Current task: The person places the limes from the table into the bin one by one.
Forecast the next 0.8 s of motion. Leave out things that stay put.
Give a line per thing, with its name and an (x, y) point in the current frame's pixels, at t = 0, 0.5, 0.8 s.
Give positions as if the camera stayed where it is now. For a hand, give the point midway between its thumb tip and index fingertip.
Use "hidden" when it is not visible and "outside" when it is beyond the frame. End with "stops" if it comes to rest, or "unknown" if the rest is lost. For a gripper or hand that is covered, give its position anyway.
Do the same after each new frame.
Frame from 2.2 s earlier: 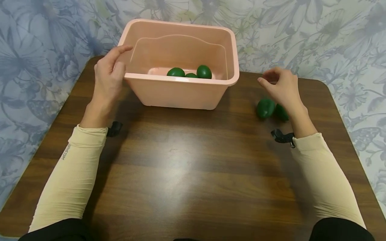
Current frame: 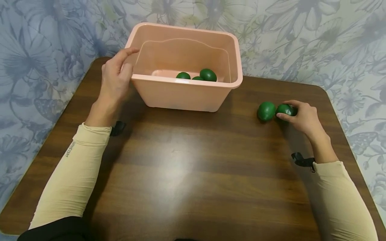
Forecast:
green lime: (285, 112) (289, 82) (283, 68)
right hand: (276, 108) (284, 77) (277, 64)

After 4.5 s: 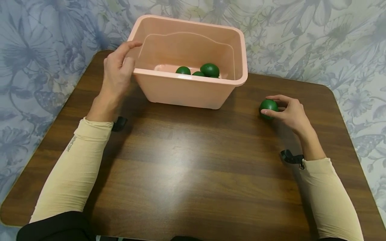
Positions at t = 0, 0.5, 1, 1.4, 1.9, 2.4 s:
green lime: (268, 108) (267, 109) (268, 109) (267, 109) (275, 95) (277, 71)
right hand: (259, 105) (258, 106) (257, 106) (257, 108) (268, 93) (271, 69)

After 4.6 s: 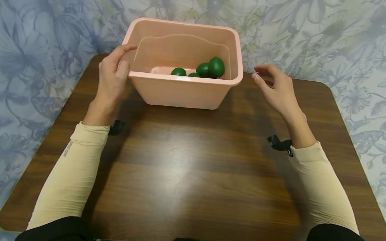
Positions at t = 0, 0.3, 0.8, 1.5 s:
right hand: (249, 72) (250, 75) (253, 76) (268, 81)

